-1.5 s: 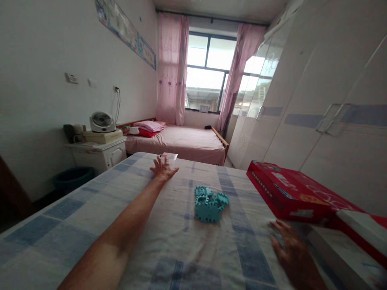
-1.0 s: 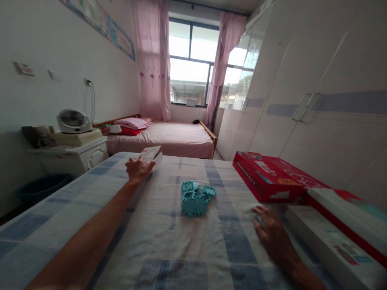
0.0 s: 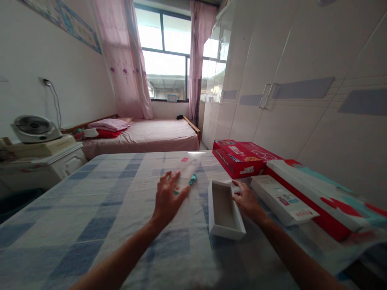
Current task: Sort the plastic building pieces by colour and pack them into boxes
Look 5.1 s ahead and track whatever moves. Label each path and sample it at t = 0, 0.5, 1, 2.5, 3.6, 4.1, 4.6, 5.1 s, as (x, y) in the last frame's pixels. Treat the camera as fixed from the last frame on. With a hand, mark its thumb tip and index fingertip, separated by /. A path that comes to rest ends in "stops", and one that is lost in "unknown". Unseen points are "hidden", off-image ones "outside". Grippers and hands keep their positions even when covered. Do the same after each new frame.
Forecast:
white box lid with red logo: (183, 172) (152, 176) (155, 177) (158, 179) (152, 174) stops
bunch of teal plastic building pieces: (176, 186) (176, 186) (173, 184) (227, 219) (228, 224) stops
small cluster of teal plastic building pieces: (175, 177) (175, 177) (175, 177) (175, 177) (172, 178) (179, 170) (174, 185) (176, 178)
left hand: (186, 186)/(179, 173) (161, 182)/(150, 176) (162, 185)/(152, 179) (162, 187)/(154, 180) (160, 182)/(149, 176) stops
right hand: (235, 194)/(230, 181) (183, 189)/(185, 169) (172, 196)/(169, 180) (225, 209)/(222, 210) (168, 181)/(171, 170) (176, 171)/(176, 170) (178, 186)/(177, 184) (180, 179)/(179, 176)

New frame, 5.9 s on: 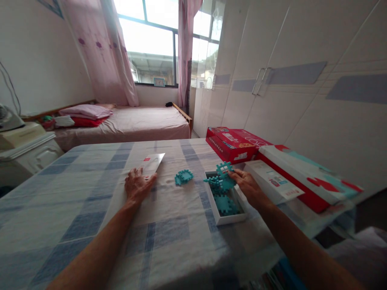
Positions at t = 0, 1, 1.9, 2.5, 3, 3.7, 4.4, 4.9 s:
white box lid with red logo: (150, 165) (150, 166) (150, 166) (151, 166) (150, 164) (231, 181) (227, 192) (236, 191)
white box base: (224, 198) (224, 198) (224, 198) (224, 198) (224, 198) (224, 198) (228, 205) (236, 201)
small cluster of teal plastic building pieces: (223, 176) (214, 179) (217, 185) (219, 189) (219, 189) hidden hidden hidden
teal toothed plastic piece: (184, 177) (184, 177) (181, 179) (215, 169) (224, 196) hidden hidden hidden
left hand: (154, 174)/(142, 169) (154, 175)/(143, 169) (155, 175)/(144, 169) (155, 175)/(144, 170) (155, 173)/(144, 167) (228, 207)/(219, 176) (223, 201)/(209, 190) (238, 198)/(221, 189)
right hand: (228, 171)/(223, 174) (217, 176)/(213, 173) (179, 187)/(176, 175) (217, 163)/(208, 159) (235, 187)/(228, 186) (237, 194)/(242, 176) (237, 195)/(238, 181) (246, 192)/(243, 181)

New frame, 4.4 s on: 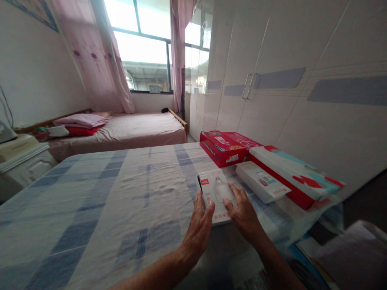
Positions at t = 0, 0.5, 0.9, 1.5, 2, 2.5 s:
white box lid with red logo: (216, 194) (225, 192) (236, 187) (242, 183) (241, 181) (243, 184)
white box base: (218, 206) (226, 202) (238, 196) (243, 192) (242, 191) (242, 194)
left hand: (211, 202)/(200, 193) (226, 199)/(212, 191) (240, 190)/(223, 185) (246, 186)/(229, 184) (246, 188)/(230, 184) (217, 183)/(210, 177)
right hand: (226, 196)/(227, 183) (235, 193)/(233, 182) (254, 188)/(253, 178) (268, 188)/(270, 185) (267, 190)/(273, 183) (265, 184)/(273, 175)

